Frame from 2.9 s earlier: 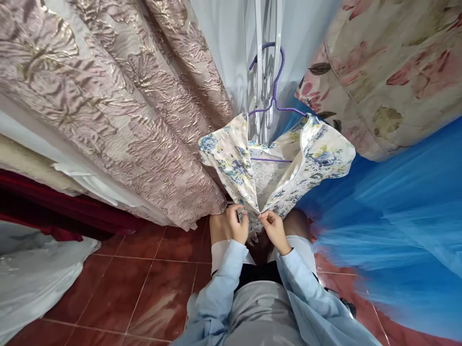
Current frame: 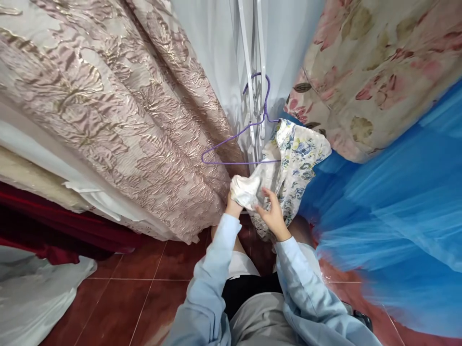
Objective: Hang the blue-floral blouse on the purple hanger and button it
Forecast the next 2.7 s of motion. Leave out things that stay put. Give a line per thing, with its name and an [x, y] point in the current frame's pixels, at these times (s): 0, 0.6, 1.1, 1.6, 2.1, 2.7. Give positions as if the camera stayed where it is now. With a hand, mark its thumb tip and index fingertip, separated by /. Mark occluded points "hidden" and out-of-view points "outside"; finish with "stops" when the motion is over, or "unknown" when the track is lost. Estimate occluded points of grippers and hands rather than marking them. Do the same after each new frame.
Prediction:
white blouse with blue floral print: hidden [298, 187] [291, 182] [284, 227] [290, 237] [275, 205]
purple wire hanger: [261, 136] [261, 136] [258, 141] [267, 143] [270, 133] [270, 133]
right hand: [256, 206]/[260, 192] [320, 186]/[321, 177] [291, 215]/[290, 217] [285, 226]/[290, 243] [315, 231]/[302, 223] [318, 177]/[320, 185]

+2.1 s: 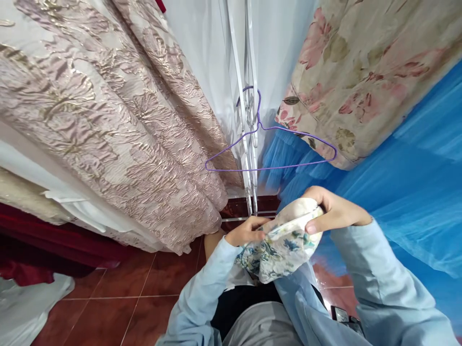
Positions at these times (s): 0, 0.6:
white blouse with blue floral print: [283, 244] [268, 212]
left hand: [271, 240]/[277, 235] [194, 178]/[199, 180]
right hand: [305, 238]/[293, 230] [307, 184]/[310, 191]

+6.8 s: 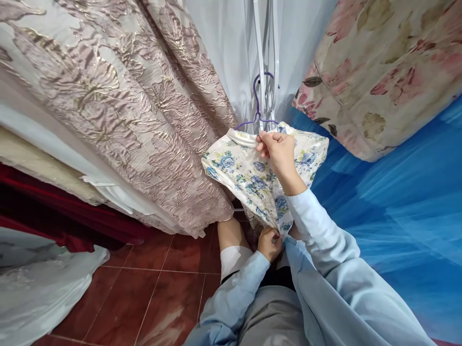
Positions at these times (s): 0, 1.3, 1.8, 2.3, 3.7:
white blouse with blue floral print: [263, 178] [261, 170] [259, 179] [277, 202] [269, 191]
left hand: [281, 238]/[278, 242] [253, 128]/[248, 130] [199, 145]/[205, 150] [245, 183]/[247, 188] [213, 190]/[214, 187]
right hand: [260, 128]/[258, 142] [258, 163]/[259, 171] [252, 205]/[254, 209] [252, 212]/[256, 191] [295, 138]/[293, 148]

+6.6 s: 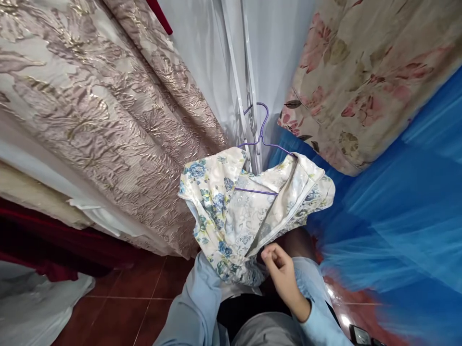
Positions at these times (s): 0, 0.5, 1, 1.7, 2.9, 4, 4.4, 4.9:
white blouse with blue floral print: [251, 211] [248, 208] [247, 200] [259, 185] [255, 185] [255, 197] [260, 193] [249, 184]
right hand: [262, 252]/[262, 259] [272, 231]/[271, 229] [259, 240]/[260, 244] [271, 248]/[273, 252] [269, 242]/[273, 249] [266, 159]/[269, 166] [264, 160]/[260, 167] [258, 211]/[261, 219]

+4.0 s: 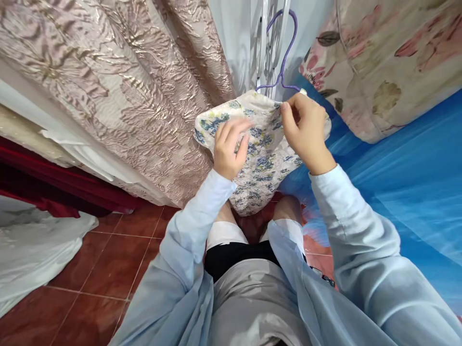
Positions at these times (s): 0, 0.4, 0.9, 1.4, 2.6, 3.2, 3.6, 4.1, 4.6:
white blouse with blue floral print: [260, 152] [265, 149] [253, 140] [257, 167] [295, 189] [271, 199] [269, 181] [278, 171] [256, 162]
purple wire hanger: [279, 88] [279, 88] [279, 88] [279, 88] [279, 88] [279, 88] [279, 88] [279, 88] [294, 80]
left hand: [251, 138]/[248, 135] [282, 101]/[275, 110] [181, 76]/[195, 86] [227, 150]/[228, 152] [257, 191]/[254, 193] [248, 186]/[236, 195] [204, 138]/[210, 143] [252, 108]/[253, 110] [239, 108]/[240, 110]
right hand: [284, 102]/[282, 116] [278, 108]/[269, 120] [256, 172]/[258, 180] [259, 169]/[272, 156] [352, 151]/[334, 155] [287, 190]/[296, 191] [316, 173]/[323, 172] [306, 147]/[307, 142] [254, 117]/[253, 126]

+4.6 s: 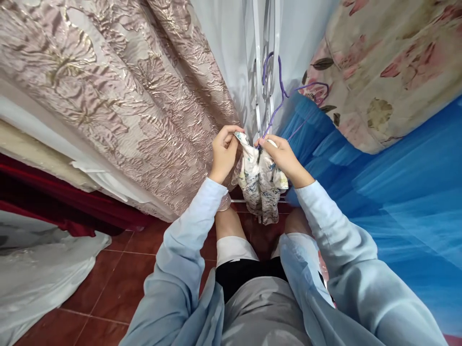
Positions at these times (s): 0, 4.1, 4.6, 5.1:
white blouse with blue floral print: [260, 181] [244, 183] [248, 168] [252, 167]
purple wire hanger: [289, 110] [255, 117] stops
right hand: [255, 141]/[255, 147] [267, 213]/[269, 207] [259, 212]/[260, 215] [264, 212]/[266, 222]

